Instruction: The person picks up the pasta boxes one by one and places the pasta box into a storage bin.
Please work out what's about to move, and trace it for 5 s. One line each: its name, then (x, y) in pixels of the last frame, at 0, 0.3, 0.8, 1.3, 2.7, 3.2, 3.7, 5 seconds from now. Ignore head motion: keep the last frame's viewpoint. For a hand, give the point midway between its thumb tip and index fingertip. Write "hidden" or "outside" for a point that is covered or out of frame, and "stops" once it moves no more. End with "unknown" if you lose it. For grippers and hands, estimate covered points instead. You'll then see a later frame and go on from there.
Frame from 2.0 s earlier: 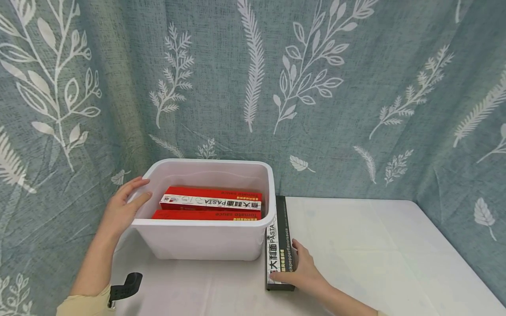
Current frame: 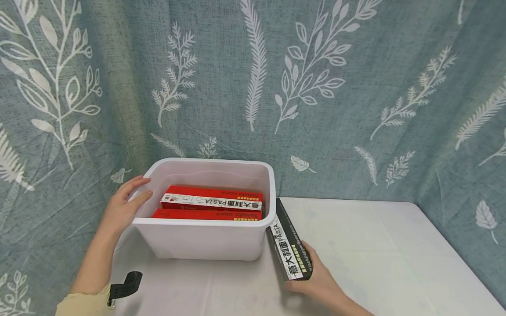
black pasta box: (287, 238) (291, 236) (300, 229) (304, 221) (319, 184) (282, 186) (242, 194) (203, 211)
right hand: (282, 257) (288, 254) (304, 240) (316, 226) (355, 196) (323, 191) (282, 183) unknown

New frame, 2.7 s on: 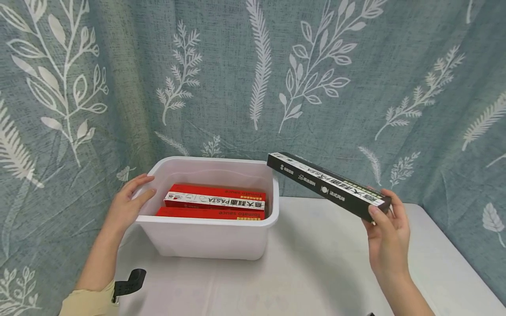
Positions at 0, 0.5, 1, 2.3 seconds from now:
black pasta box: (323, 183) (286, 185) (245, 193) (206, 210)
right hand: (359, 196) (327, 191) (286, 182) unknown

